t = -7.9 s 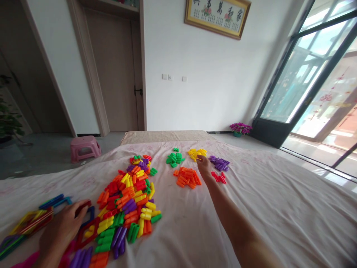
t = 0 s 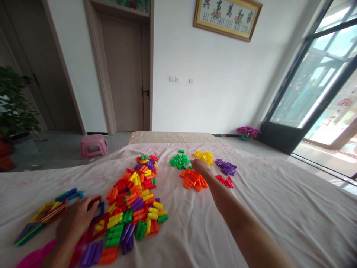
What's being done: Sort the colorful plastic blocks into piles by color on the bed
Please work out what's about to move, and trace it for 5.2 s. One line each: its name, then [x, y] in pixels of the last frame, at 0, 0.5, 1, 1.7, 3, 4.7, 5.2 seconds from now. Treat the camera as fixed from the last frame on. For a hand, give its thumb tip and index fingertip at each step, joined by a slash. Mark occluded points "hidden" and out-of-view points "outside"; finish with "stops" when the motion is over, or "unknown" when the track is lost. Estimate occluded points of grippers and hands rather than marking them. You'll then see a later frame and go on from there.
red block: [148, 184] [148, 184] [148, 184] [152, 186] [217, 178] hidden hidden
single yellow peg block: [158, 205] [158, 205] [158, 205] [158, 205] [158, 205] [205, 168] [202, 166]
right hand: [192, 161]/[194, 166] [181, 161]/[185, 168] [160, 179]/[161, 177] [157, 187]/[151, 182] [222, 179]/[222, 176] [206, 169]/[205, 172] unknown

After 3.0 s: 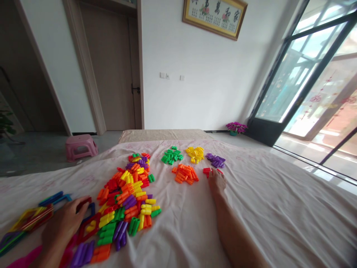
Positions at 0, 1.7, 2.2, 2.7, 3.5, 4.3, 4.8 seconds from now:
single yellow peg block: [151, 201] [196, 163] [193, 161] hidden hidden hidden hidden
single yellow peg block: [156, 208] [156, 208] [156, 208] [156, 208] [165, 183] hidden hidden
right hand: [212, 172]/[211, 169] [197, 163]/[196, 166] unknown

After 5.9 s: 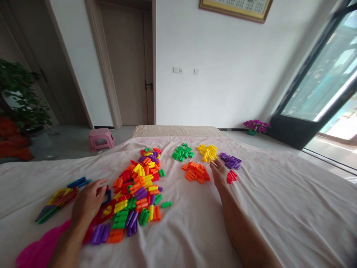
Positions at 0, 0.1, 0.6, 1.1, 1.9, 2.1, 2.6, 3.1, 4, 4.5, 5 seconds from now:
heap of mixed-color plastic blocks: [138, 191] [138, 191] [140, 187] [142, 172] [144, 168] [144, 168] [142, 174] [143, 174] [143, 176] [145, 176] [141, 177]
left hand: [105, 185]/[108, 180] [108, 185]/[109, 179] [136, 230]/[133, 199] [148, 194]/[144, 176] [150, 189]/[149, 173] [144, 185]/[143, 175] [121, 194]/[121, 184] [121, 194]/[123, 184] [132, 197]/[126, 182] [134, 200]/[128, 183] [132, 196]/[126, 182]
right hand: [209, 161]/[213, 159] [210, 160]/[213, 156] [154, 229]/[152, 187] [154, 192]/[157, 169] [163, 173]/[162, 167] [168, 172]/[165, 168] [149, 145]/[149, 142] unknown

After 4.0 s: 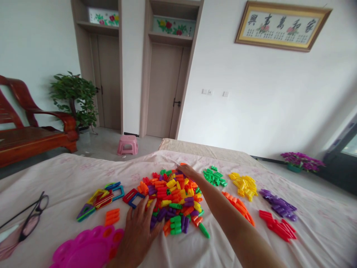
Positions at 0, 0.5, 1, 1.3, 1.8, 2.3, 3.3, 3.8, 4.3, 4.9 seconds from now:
small orange block: hidden hidden hidden hidden hidden [196, 204] [231, 200] hidden hidden hidden
yellow block: hidden hidden [201, 218] [201, 218] [201, 218] [201, 218] [201, 218] [200, 219] [223, 204] [259, 192]
left hand: [159, 220]/[155, 200] [160, 225]/[157, 201] [159, 220]/[154, 199] [158, 217]/[154, 198] [155, 213]/[153, 197] [155, 212]/[152, 198] [142, 204]/[139, 195] [142, 204]/[141, 198] [142, 206]/[140, 198] [140, 211]/[142, 204]

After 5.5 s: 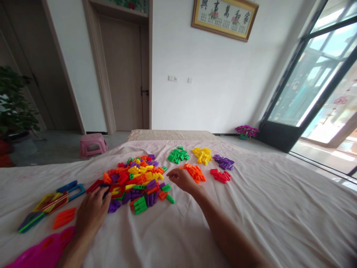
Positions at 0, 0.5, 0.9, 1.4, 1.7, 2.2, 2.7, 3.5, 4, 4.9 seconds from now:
double green block: [166, 188] [167, 188] [176, 169] [164, 174] [153, 181] [144, 188] [173, 165] [178, 149] hidden hidden
orange block: [163, 195] [162, 194] [171, 172] [159, 176] [145, 183] [134, 191] [121, 191] hidden hidden hidden
small green peg block: [165, 169] [165, 169] [165, 169] [165, 169] [165, 169] [165, 169] [165, 169] [165, 169] [168, 165] [174, 157]
left hand: [108, 193]/[108, 188] [108, 193]/[107, 188] [108, 193]/[107, 189] [111, 191]/[111, 184] [128, 194]/[126, 182] [131, 193]/[130, 190] [123, 191]/[123, 186] [110, 190]/[113, 187] stops
right hand: [170, 178]/[166, 176] [168, 191]/[166, 187] [177, 172]/[176, 171] [163, 177]/[165, 179] [151, 184]/[153, 183] [145, 192]/[146, 190] [171, 167]/[173, 165] [178, 154]/[177, 151] [164, 172]/[159, 169] [173, 161]/[172, 155]

